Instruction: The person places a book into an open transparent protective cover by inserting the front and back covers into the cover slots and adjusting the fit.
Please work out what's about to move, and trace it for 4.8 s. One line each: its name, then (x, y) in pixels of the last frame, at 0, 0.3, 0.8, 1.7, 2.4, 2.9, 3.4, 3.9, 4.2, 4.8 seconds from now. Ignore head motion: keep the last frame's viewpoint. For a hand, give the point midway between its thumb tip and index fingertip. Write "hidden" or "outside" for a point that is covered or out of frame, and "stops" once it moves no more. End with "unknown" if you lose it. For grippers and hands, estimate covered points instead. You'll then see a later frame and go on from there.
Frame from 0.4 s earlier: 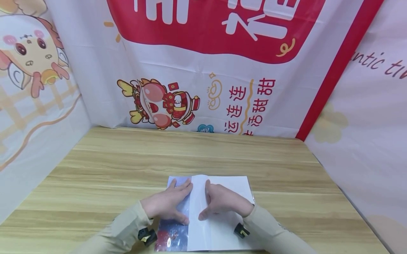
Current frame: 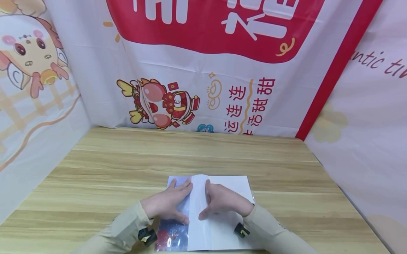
right hand: (201, 197) (201, 197) (201, 197) (201, 196) (201, 197) (200, 197) (203, 203) (219, 188) (227, 182) (234, 177)

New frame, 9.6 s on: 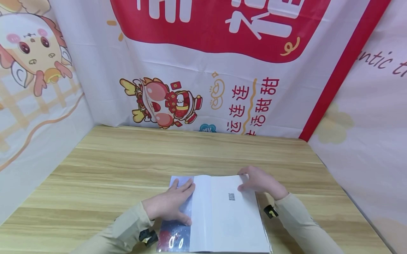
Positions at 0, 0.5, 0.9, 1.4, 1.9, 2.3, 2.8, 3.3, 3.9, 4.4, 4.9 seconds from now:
right hand: (234, 181) (236, 181) (239, 179) (240, 177) (240, 176) (237, 176) (230, 169) (229, 167) (228, 167) (216, 159) (213, 159)

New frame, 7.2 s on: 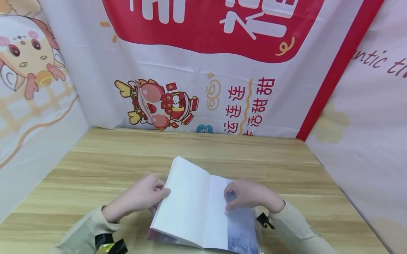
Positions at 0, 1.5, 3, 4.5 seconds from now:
left hand: (165, 195) (174, 199) (208, 213) (212, 196)
right hand: (224, 203) (219, 198) (232, 193) (224, 191)

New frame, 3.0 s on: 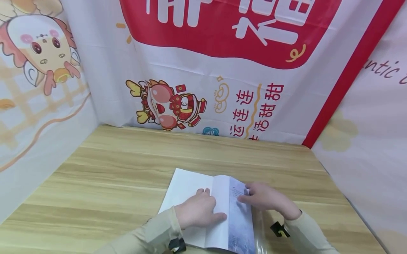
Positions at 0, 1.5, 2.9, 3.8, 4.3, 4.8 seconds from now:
transparent plastic book cover: (260, 229) (260, 229) (260, 229) (260, 229) (259, 223) (257, 221)
left hand: (214, 215) (219, 198) (217, 192) (214, 192) (214, 193) (214, 187)
right hand: (238, 196) (230, 193) (225, 185) (224, 189) (227, 198) (226, 194)

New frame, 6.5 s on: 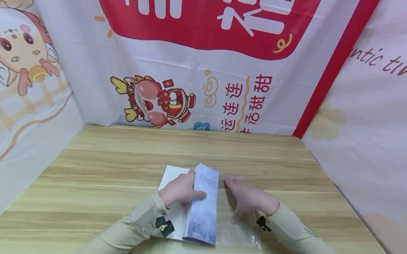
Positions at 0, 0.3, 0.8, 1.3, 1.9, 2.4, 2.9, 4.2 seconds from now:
right hand: (225, 198) (226, 202) (227, 206) (225, 204) (222, 201) (219, 198) (222, 196) (216, 197)

